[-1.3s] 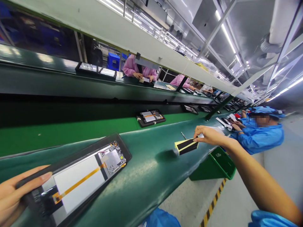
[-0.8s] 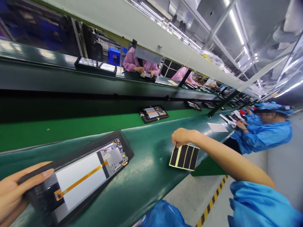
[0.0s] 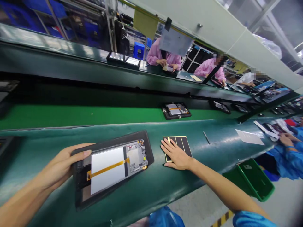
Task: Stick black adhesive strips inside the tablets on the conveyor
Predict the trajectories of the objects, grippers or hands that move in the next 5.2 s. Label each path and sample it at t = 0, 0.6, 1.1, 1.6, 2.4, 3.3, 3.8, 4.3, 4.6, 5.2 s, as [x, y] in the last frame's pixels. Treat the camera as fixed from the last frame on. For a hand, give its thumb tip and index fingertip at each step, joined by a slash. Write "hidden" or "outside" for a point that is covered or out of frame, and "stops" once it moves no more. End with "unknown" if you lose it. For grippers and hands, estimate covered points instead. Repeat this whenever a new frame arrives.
yellow sheet of black adhesive strips: [178, 150] [171, 150] stops
open tablet in black tray: [113, 168] [130, 171] stops
left hand: [97, 153]/[97, 147] [84, 153]/[88, 152] [67, 191]/[71, 196] [106, 174]/[107, 176] [110, 188]/[111, 175] [114, 190]/[112, 174] [113, 189]/[112, 174] [111, 192]/[110, 176] [111, 192]/[111, 177] [114, 192]/[111, 174]
right hand: [164, 166]/[160, 147] [149, 173]/[141, 162] [112, 181]/[109, 176] [116, 184]/[113, 173] [115, 188]/[111, 175] [115, 187]/[111, 176] [115, 186]/[110, 176] [119, 180]/[112, 175] [121, 176]/[112, 175] [119, 176]/[108, 176]

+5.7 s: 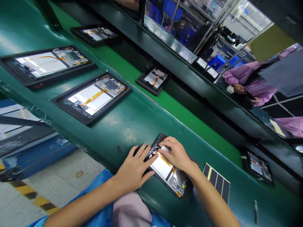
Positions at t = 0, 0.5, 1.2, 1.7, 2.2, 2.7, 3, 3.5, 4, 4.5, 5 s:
small black adhesive piece: [118, 148] [118, 148] [118, 148] [119, 147] [118, 146] [132, 141] [157, 145] [157, 150] [157, 150] hidden hidden
left hand: [155, 171]/[158, 154] [155, 170]/[158, 155] [144, 186]/[149, 175] [139, 189]/[141, 180] [139, 187]/[140, 180] [138, 186]/[140, 180] [139, 181]/[144, 177] [152, 173]/[154, 160] [154, 172]/[158, 153] [158, 169]/[158, 152] [155, 170]/[159, 151]
right hand: [159, 151]/[157, 147] [157, 150]/[158, 143] [145, 149]/[145, 148] [120, 147]/[122, 147] [118, 145]/[122, 147] [135, 137]/[137, 143] [160, 143]/[160, 148] [160, 150]/[158, 152] [160, 149]/[159, 151] [185, 169]/[187, 166] [196, 189]/[198, 177]

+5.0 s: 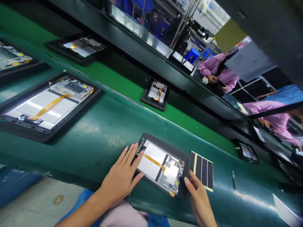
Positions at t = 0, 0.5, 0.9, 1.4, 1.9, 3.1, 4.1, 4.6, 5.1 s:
open tablet in black tray: [160, 165] [180, 142] [208, 128] stops
open tablet in black tray: [156, 93] [156, 93] [156, 93] [164, 98] [166, 111] [158, 163] stops
left hand: [143, 171]/[144, 151] [138, 168]/[140, 150] [129, 174]/[134, 153] unknown
right hand: [185, 177]/[186, 166] [195, 146]/[197, 138] [208, 120]/[211, 120] [169, 115]/[169, 113] [169, 130]/[172, 129] unknown

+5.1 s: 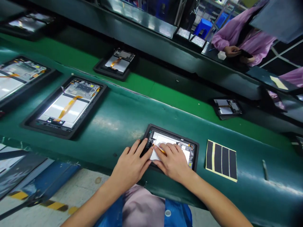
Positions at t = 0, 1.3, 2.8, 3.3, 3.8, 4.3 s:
left hand: [148, 158]/[153, 147] [149, 158]/[153, 148] [149, 159]/[152, 148] [150, 159]/[152, 148] [150, 160]/[153, 149] [155, 183]/[156, 173]
right hand: [153, 161]/[154, 147] [157, 158]/[154, 148] [160, 153]/[154, 148] [153, 143]/[156, 142] [154, 144]/[158, 143] [123, 152]/[125, 152]

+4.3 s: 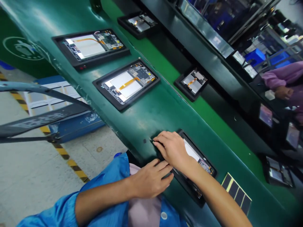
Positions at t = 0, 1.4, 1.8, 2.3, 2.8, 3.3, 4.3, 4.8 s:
right hand: [154, 142]/[153, 142] [147, 137]/[147, 139] [145, 141]/[144, 141] [146, 141]/[144, 141] [144, 139]/[146, 140] [144, 138]/[147, 142] [146, 139]/[147, 141] [144, 137]/[147, 140]

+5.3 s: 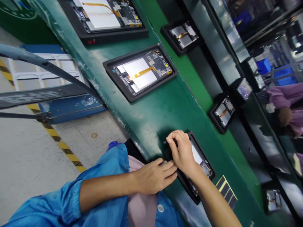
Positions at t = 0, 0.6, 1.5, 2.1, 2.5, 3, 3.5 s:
open tablet in black tray: [192, 166] [192, 166] [192, 166] [192, 166] [190, 159] [218, 104] [236, 95]
small black adhesive piece: [165, 142] [189, 150] [186, 150] hidden hidden hidden hidden
left hand: [170, 180]/[176, 175] [175, 170]/[179, 164] [178, 165]/[183, 152] [181, 163]/[185, 148] [171, 145]/[183, 135] [169, 141]/[184, 136] [169, 142]/[180, 138]
right hand: [169, 137]/[168, 143] [193, 150]/[189, 152] [189, 151]/[186, 152] [194, 177]/[197, 173] [186, 184]/[186, 183] [208, 120]/[209, 117] [228, 141]/[228, 143]

